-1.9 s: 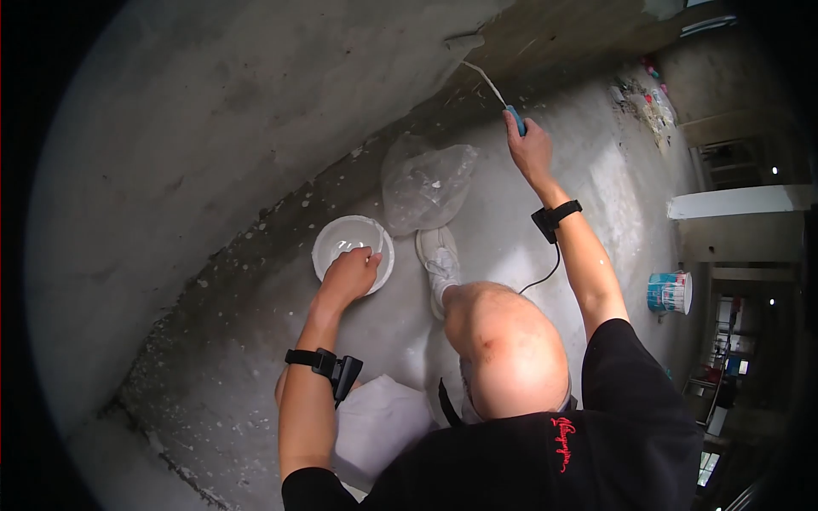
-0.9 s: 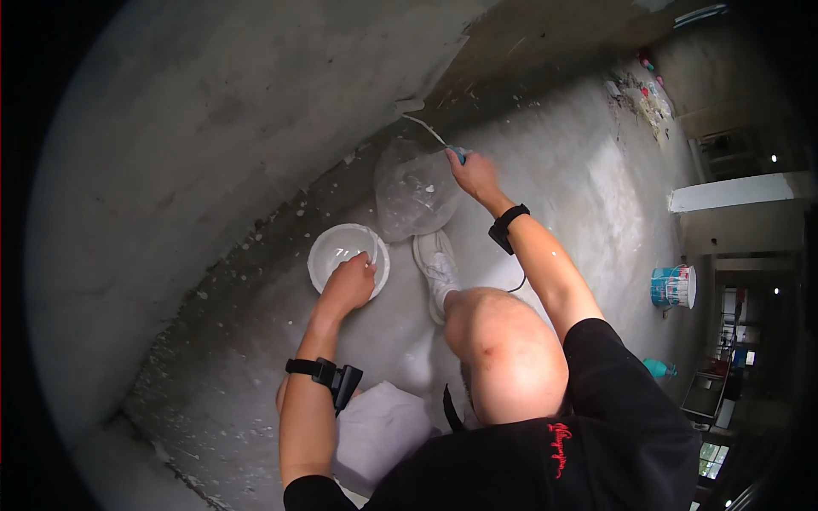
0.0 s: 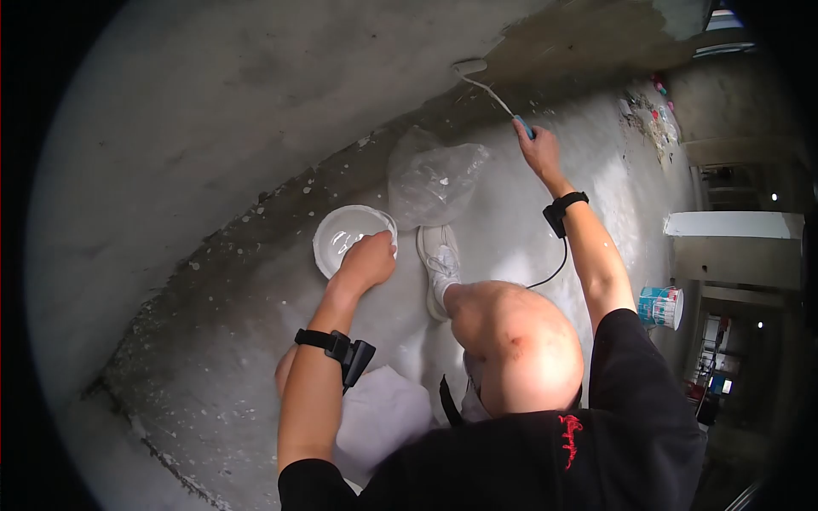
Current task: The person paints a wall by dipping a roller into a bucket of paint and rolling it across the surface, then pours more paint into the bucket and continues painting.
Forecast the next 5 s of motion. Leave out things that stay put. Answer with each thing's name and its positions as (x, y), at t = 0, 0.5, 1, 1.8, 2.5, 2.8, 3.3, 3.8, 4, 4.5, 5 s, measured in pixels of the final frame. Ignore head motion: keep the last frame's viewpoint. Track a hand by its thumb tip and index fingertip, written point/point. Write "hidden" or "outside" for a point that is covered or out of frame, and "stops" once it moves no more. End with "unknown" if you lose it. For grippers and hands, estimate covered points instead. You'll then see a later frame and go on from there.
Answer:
small paint roller with blue handle: (493, 95) (470, 112) (510, 83) (466, 114) (466, 104) (511, 69) (476, 214) (422, 237) (407, 245) (393, 218) (378, 234)
small white paint bucket: (354, 243) (357, 242) (356, 241) (360, 242) (349, 247) (352, 246) (367, 226) (351, 233) (346, 237) (356, 233) (341, 235)
left hand: (391, 248)/(386, 250) (398, 254)/(392, 254) (401, 252)/(396, 251) (398, 255)/(391, 257) (391, 251)/(386, 252) (385, 240)/(381, 243) (386, 212)/(384, 223) (371, 213)/(373, 220) (362, 211)/(363, 219) (368, 212)/(369, 220) (358, 204)/(359, 213)
right hand: (514, 122)/(528, 139) (489, 128)/(505, 143) (530, 117)/(539, 142) (479, 145)/(484, 162) (484, 135)/(503, 159) (515, 109)/(518, 141) (519, 244)/(539, 257) (470, 246)/(493, 241) (446, 247)/(471, 231) (409, 224)/(418, 205) (409, 232)/(418, 221)

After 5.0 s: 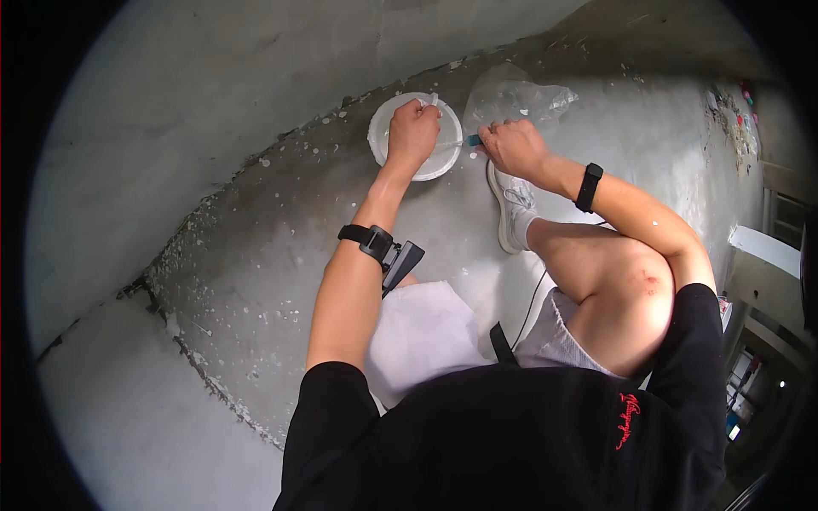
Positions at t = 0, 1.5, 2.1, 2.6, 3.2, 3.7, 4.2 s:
small paint roller with blue handle: (451, 144) (492, 161) (529, 162) (574, 141) (634, 157) (628, 102) (623, 102)
small white paint bucket: (414, 137) (436, 153) (503, 150) (566, 127) (645, 139) (643, 68) (625, 61)
left hand: (435, 110)/(435, 119) (460, 120)/(456, 128) (500, 119)/(503, 129) (565, 110)/(559, 125) (646, 128)/(639, 138) (647, 63)/(646, 72) (637, 57)/(637, 64)
right hand: (482, 148)/(493, 139) (542, 169)/(556, 160) (571, 168)/(572, 158) (606, 145)/(612, 139) (652, 161)/(651, 152) (650, 117)/(655, 112) (654, 126)/(661, 125)

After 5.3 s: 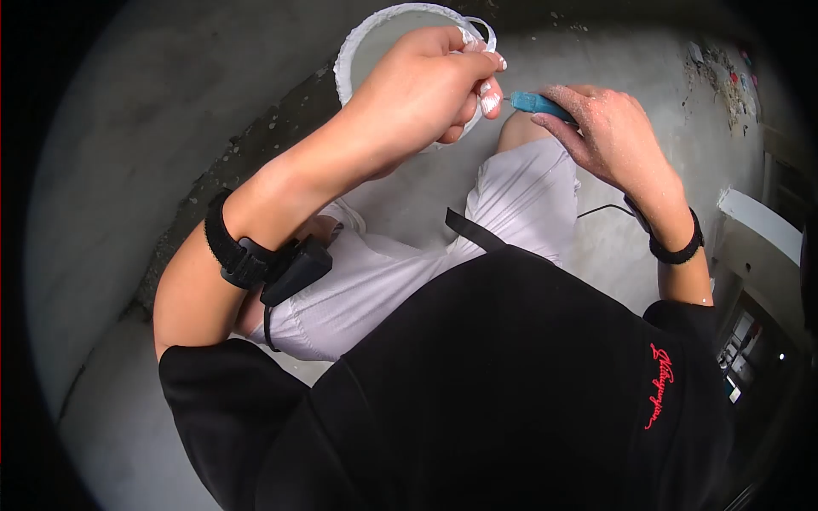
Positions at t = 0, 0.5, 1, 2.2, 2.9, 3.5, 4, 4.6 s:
small paint roller with blue handle: (507, 100) (437, 97) (430, 88) outside outside outside outside outside
small white paint bucket: (409, 74) (395, 87) (387, 70) (346, 61) (342, 62) (355, 56) (336, 65) (362, 60)
left hand: (496, 61)/(500, 78) (415, 39)/(424, 50) (391, 23)/(394, 33) (307, 23)/(309, 30) (309, 19)/(314, 29) (326, 6)/(333, 19) (329, 8)/(336, 17) (344, 5)/(349, 13)
right hand: (544, 116)/(555, 102) (491, 101)/(512, 94) (489, 97)/(513, 93) (517, 48)/(525, 47) (453, 9)/(465, 10) (447, 3)/(459, 4) outside outside

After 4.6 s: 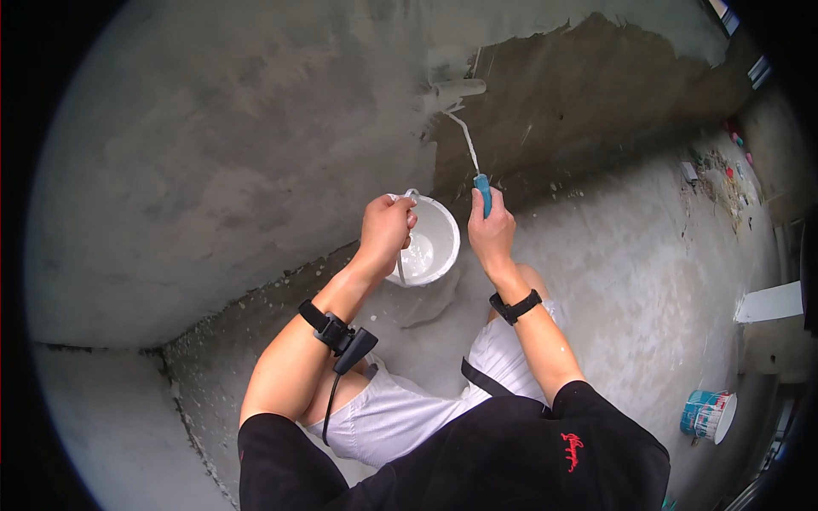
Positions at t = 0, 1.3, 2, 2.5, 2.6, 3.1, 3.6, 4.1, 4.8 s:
small paint roller with blue handle: (468, 137) (451, 175) (456, 172) (464, 162) (461, 172) (454, 195) (474, 150) (459, 184) (453, 165)
right hand: (479, 192)/(483, 191) (466, 218)/(471, 223) (468, 218)/(476, 226) (477, 209)/(486, 215) (475, 216)/(485, 222) (470, 227)/(479, 233) (483, 195)/(490, 198) (472, 222)/(481, 225) (462, 209)/(472, 208)

